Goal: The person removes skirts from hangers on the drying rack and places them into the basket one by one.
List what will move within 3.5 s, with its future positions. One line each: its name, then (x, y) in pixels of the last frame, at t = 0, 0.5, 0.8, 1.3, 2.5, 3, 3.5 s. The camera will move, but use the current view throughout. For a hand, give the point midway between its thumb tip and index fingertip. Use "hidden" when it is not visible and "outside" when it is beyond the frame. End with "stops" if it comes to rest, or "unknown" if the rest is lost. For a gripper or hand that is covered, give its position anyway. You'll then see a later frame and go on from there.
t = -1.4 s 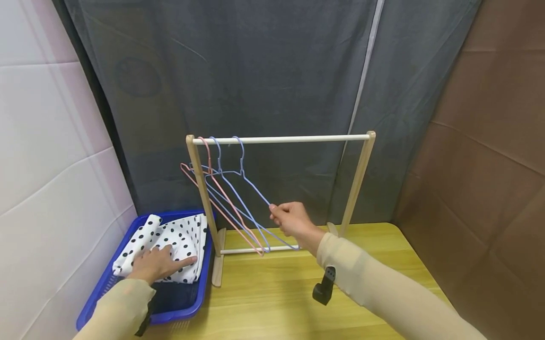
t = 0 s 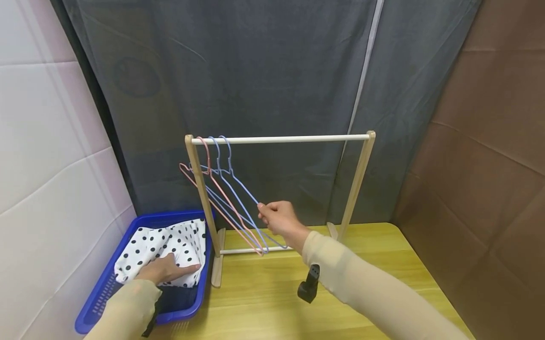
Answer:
left hand: (174, 261) (174, 261) (174, 261) (175, 259) (172, 242) (178, 241) unknown

